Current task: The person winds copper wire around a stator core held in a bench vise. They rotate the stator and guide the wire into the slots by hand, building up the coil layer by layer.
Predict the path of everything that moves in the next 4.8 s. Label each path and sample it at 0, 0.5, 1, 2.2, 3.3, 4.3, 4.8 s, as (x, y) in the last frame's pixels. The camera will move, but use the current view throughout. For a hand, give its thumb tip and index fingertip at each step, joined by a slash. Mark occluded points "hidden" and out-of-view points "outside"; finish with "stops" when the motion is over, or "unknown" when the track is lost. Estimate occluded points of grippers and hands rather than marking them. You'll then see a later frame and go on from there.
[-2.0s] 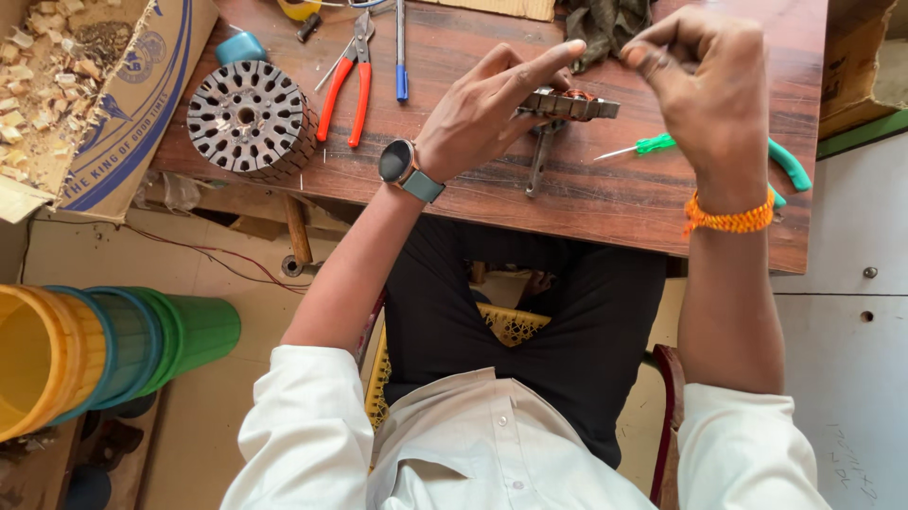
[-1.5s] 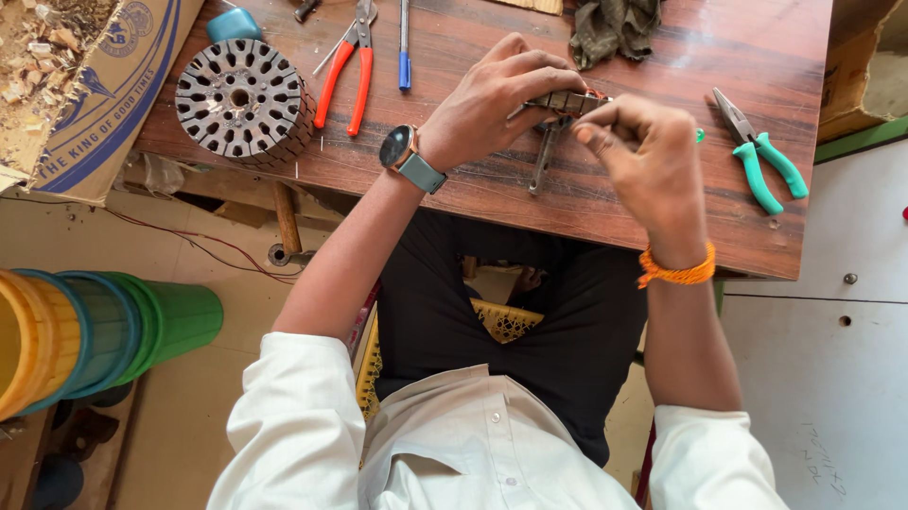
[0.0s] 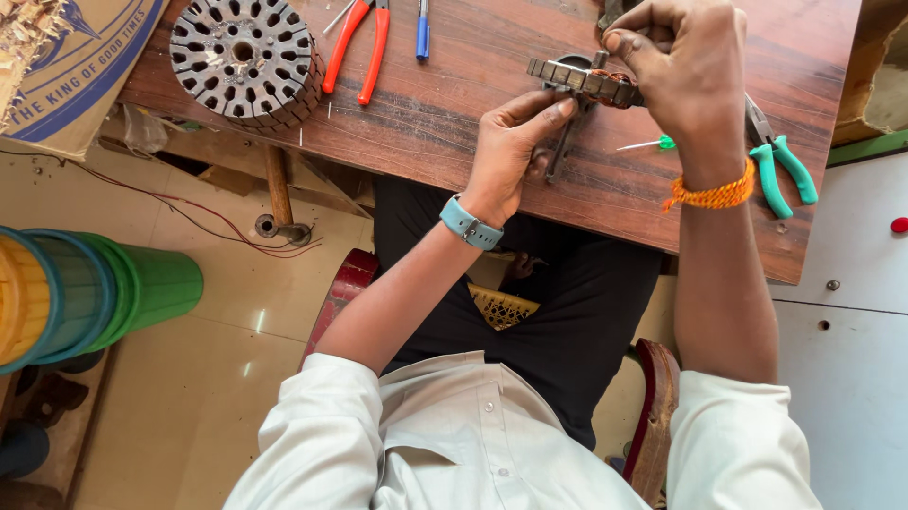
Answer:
partly wound stator core on shaft: (583, 82) (601, 89) (589, 89) (579, 80) (601, 93) (593, 91) (591, 87)
thin copper wire: (597, 60) (641, 44) (624, 98) (596, 95) (665, 44) (621, 107) (582, 151)
left hand: (567, 107)/(572, 91) (584, 107)/(592, 69) (584, 108)/(631, 46) (574, 122)/(576, 104) (585, 105)/(629, 36) (589, 106)/(623, 68) (561, 144)/(572, 136)
right hand: (627, 33)/(615, 28) (683, 23)/(692, 19) (634, 97)/(636, 90) (610, 93)/(620, 96) (685, 42)/(696, 39) (622, 116)/(627, 115) (589, 174)/(590, 168)

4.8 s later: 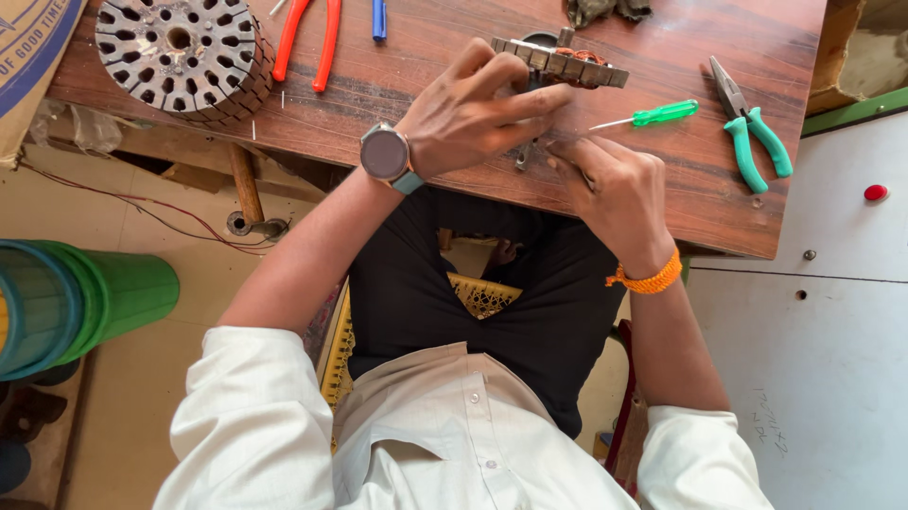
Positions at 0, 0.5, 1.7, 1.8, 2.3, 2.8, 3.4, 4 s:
thin copper wire: (553, 130) (561, 47) (635, 19) (617, 44) (559, 107) (568, 130) (569, 35) (637, 28)
left hand: (532, 124)/(542, 115) (543, 96)/(537, 90) (552, 87)/(590, 2) (549, 83)/outside (560, 85)/(592, 36) (531, 122)/(547, 110) (543, 90)/(545, 84) (544, 83)/(576, 44)
right hand: (562, 155)/(563, 148) (581, 38)/(582, 41) (664, 20)/(678, 13) (639, 46)/(644, 44) (570, 120)/(569, 117) (575, 153)/(578, 152) (591, 13)/(595, 16) (670, 27)/(685, 27)

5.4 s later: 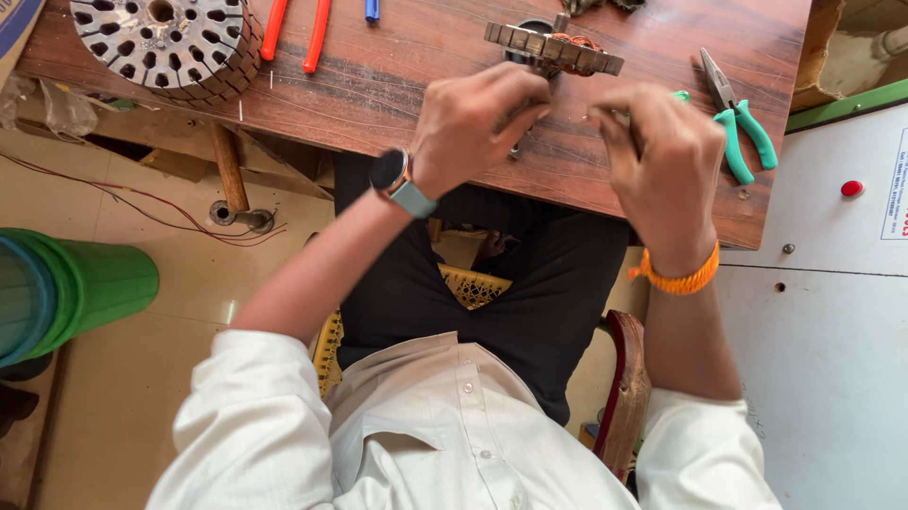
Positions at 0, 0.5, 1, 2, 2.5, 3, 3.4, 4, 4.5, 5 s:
thin copper wire: (572, 112) (556, 29) (582, 14) (558, 88) (568, 124) (560, 25) (565, 15) (573, 11) (625, 10) (593, 55)
left hand: (544, 105)/(543, 89) (526, 79)/(536, 76) (546, 69)/(544, 67) (552, 65)/(588, 26) (529, 106)/(534, 95) (541, 82)/(544, 79) (540, 81)/(542, 74) (542, 73)/(543, 69) (554, 80)/(580, 39) (564, 66)/(601, 2)
right hand: (591, 111)/(599, 113) (577, 6)/(568, 7) outside (566, 98)/(568, 97) (584, 130)/(591, 128) (578, 8)/(571, 6) outside outside outside (595, 56)/(602, 61)

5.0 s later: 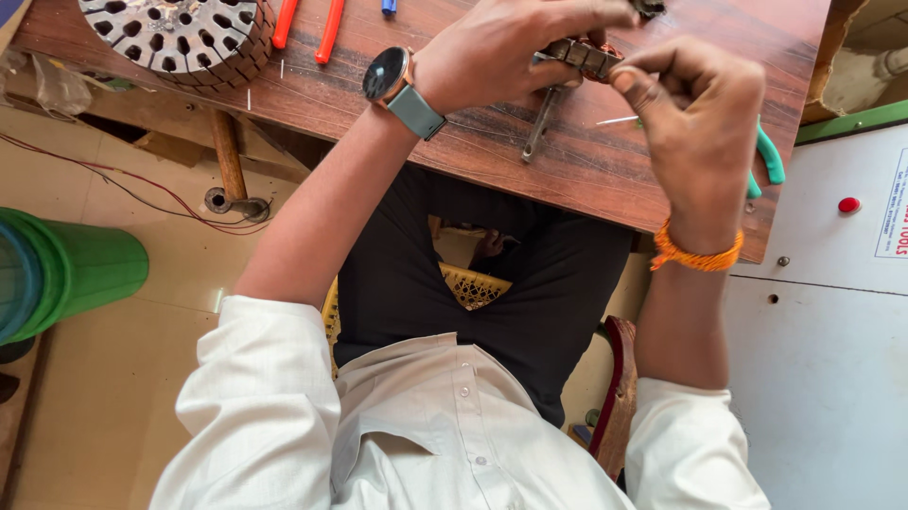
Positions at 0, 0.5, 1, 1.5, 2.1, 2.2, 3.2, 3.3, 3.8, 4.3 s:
thin copper wire: (613, 62) (564, 115) (550, 138) (539, 136) hidden hidden (583, 124) (589, 121) (572, 141) (552, 136)
left hand: (580, 71)/(623, 9) (579, 96)/(616, 29) (565, 99)/(598, 32) (567, 92)/(586, 37) (573, 86)/(589, 30) (570, 87)/(585, 29) (571, 99)/(592, 37) (568, 99)/(592, 36) (559, 103)/(584, 37) (541, 97)/(578, 32)
right hand: (615, 64)/(621, 70) (568, 139)/(565, 136) (557, 154)/(555, 143) (545, 165)/(549, 152) (553, 148)/(563, 138) (558, 146)/(569, 141) (602, 129)/(605, 133) (603, 128)/(606, 131) (582, 148)/(587, 148) (570, 150)/(576, 147)

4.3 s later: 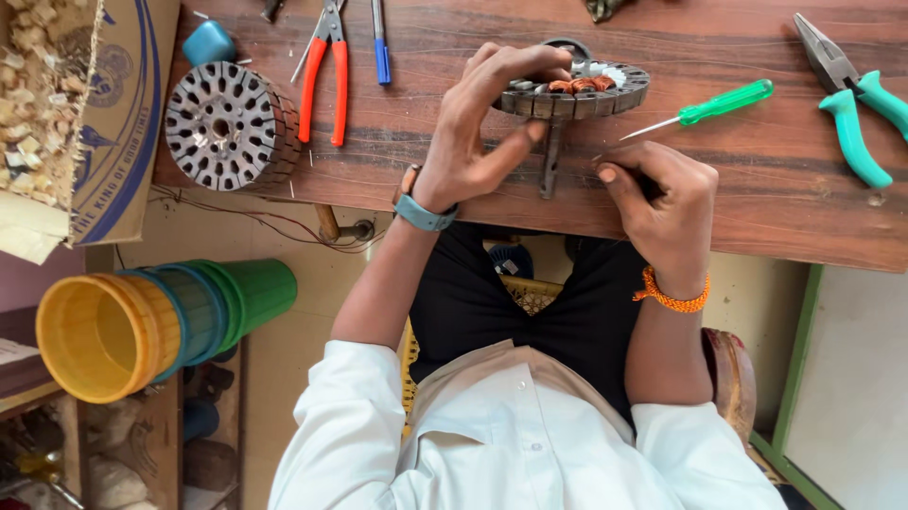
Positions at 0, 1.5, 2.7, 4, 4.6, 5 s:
partly wound stator core on shaft: (570, 92) (571, 59) (560, 62) (572, 78) (577, 76) (557, 69)
thin copper wire: (582, 153) (574, 138) (580, 46) (655, 8) (581, 135) (583, 106)
left hand: (545, 129)/(561, 62) (532, 78)/(564, 24) (555, 104)/(559, 100) (571, 93)/outside (563, 127)/(594, 116) (571, 137)/(557, 119)
right hand: (605, 165)/(611, 160) (586, 161)/(595, 155) (605, 35)/(605, 38) (723, 13)/(713, 23) (590, 165)/(588, 159) (613, 101)/(622, 102)

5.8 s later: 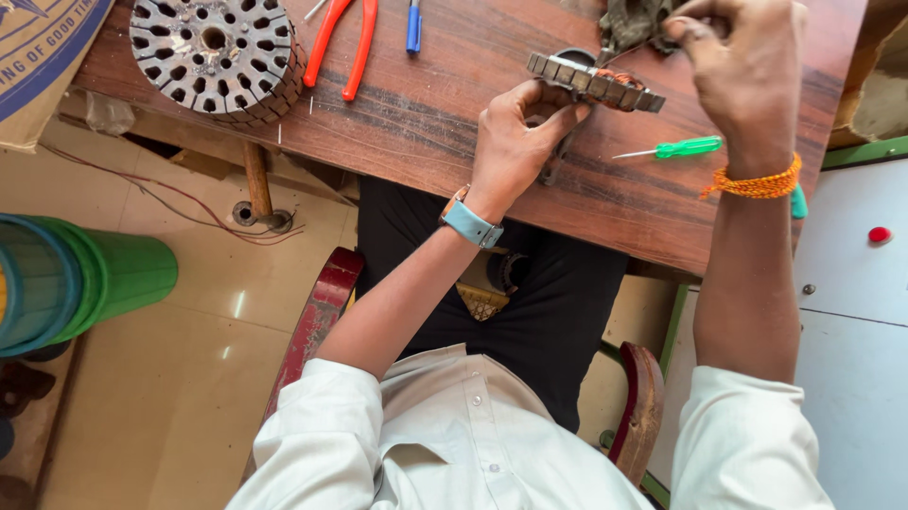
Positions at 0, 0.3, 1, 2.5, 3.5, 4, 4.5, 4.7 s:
thin copper wire: (631, 48) (684, 42) (606, 126) (555, 145) (591, 56) (610, 46) (623, 47) (639, 49)
left hand: (583, 105)/(574, 100) (597, 111)/(629, 71) (584, 106)/(630, 64) (530, 125)/(557, 116) (560, 107)/(554, 110) (580, 119)/(580, 117) (580, 98)/(575, 95) (575, 112)/(565, 102)
right hand: (680, 24)/(673, 26) (741, 24)/(743, 25) (621, 146)/(616, 140) (566, 175)/(560, 160) (611, 23)/(607, 22) (624, 14)/(627, 10) (651, 19)/(649, 13) (685, 30)/(682, 18)

